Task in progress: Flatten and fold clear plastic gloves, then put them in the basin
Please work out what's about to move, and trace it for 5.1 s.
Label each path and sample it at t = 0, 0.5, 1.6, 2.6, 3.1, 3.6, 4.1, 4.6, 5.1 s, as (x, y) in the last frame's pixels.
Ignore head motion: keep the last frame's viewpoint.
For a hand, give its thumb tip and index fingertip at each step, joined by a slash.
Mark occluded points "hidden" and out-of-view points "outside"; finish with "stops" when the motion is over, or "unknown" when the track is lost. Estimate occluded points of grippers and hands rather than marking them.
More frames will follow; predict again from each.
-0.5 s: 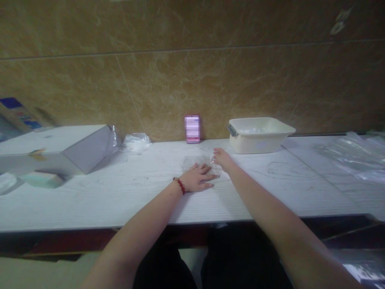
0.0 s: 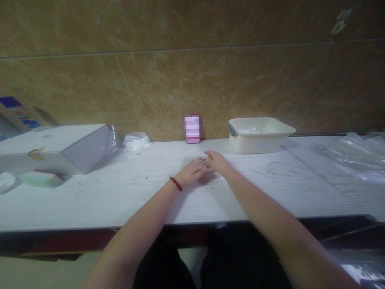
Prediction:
left hand: (204, 170)/(209, 165) (178, 152)/(180, 151) (185, 152)/(185, 151) (186, 162)/(189, 157) (188, 179)/(187, 160) (185, 181)/(185, 160) (182, 176)/(180, 160) (181, 171)/(181, 164) (207, 183)/(209, 168)
right hand: (209, 155)/(204, 152) (199, 166)/(199, 158) (195, 174)/(191, 167) (195, 173)/(190, 167) (197, 178)/(197, 159) (215, 179)/(209, 158) unknown

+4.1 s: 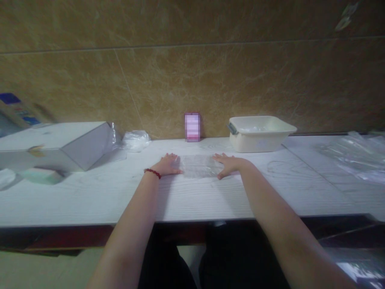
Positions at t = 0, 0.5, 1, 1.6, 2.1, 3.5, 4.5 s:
left hand: (182, 174)/(180, 158) (181, 168)/(181, 162) (207, 180)/(209, 167) (208, 178)/(207, 175) (208, 179)/(206, 176) (204, 170)/(209, 169) (189, 154)/(194, 153)

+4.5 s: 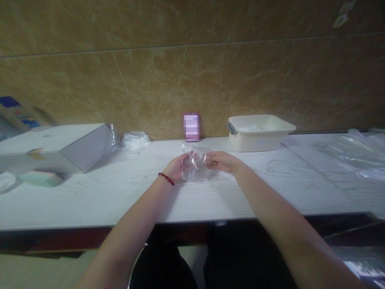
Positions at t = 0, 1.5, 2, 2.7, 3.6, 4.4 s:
left hand: (188, 155)/(194, 154) (189, 162)/(193, 157) (187, 161)/(192, 155) (187, 163)/(190, 151) (187, 158)/(191, 159) (190, 162)/(193, 156)

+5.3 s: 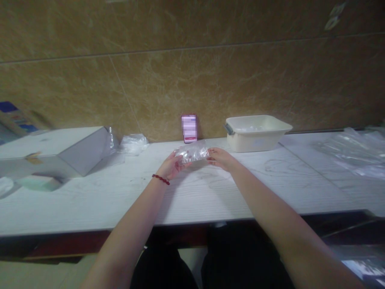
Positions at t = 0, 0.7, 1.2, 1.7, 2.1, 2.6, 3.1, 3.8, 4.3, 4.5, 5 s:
clear plastic glove: (193, 153) (195, 155) (195, 157) (196, 156) (198, 157) (199, 166) (199, 170) (195, 170) stops
left hand: (183, 156)/(184, 148) (185, 157)/(185, 148) (186, 157)/(186, 149) (187, 159)/(184, 148) (188, 160)/(189, 150) (191, 172)/(192, 161) (189, 177)/(193, 165) (188, 177)/(195, 168) (191, 172)/(196, 163) (190, 173)/(196, 163) (194, 175)/(195, 166)
right hand: (207, 152)/(207, 153) (205, 156)/(205, 154) (204, 157)/(204, 158) (206, 158)/(205, 156) (207, 159)/(207, 158) (209, 168)/(212, 167) (204, 155)/(201, 153) (193, 173)/(193, 165) (194, 171)/(193, 164) (197, 165)/(195, 159) (195, 172)/(194, 164)

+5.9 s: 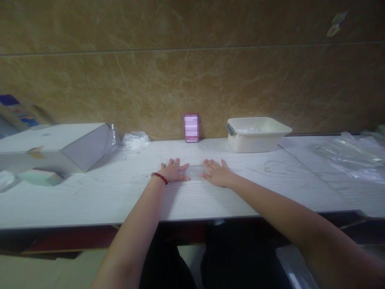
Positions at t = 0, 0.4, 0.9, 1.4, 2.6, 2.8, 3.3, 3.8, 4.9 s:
clear plastic glove: (196, 171) (197, 171) (198, 170) (196, 171) (195, 170) (199, 168) (197, 170) (196, 168) (199, 157)
left hand: (189, 180)/(188, 165) (188, 180)/(188, 165) (185, 165)/(184, 164) (185, 167)/(183, 166) (192, 165)/(190, 159) (192, 163)/(193, 162) (188, 158)/(189, 160) stops
right hand: (202, 174)/(203, 162) (209, 176)/(210, 162) (212, 169)/(213, 160) (200, 164)/(199, 163) (198, 168)/(199, 167) (198, 165)/(200, 165) (197, 168)/(200, 170) (196, 164)/(199, 166) (201, 154)/(203, 155)

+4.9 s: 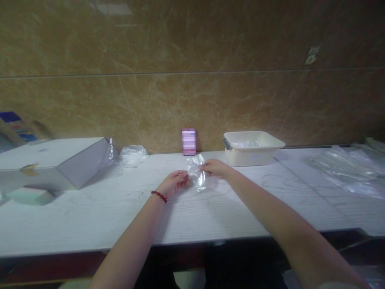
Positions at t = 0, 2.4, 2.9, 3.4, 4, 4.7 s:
left hand: (187, 175)/(187, 174) (183, 173)/(183, 170) (183, 173)/(182, 170) (183, 173)/(182, 170) (181, 172)/(180, 170) (176, 171)/(175, 169)
right hand: (199, 169)/(200, 170) (265, 144)/(266, 143) unknown

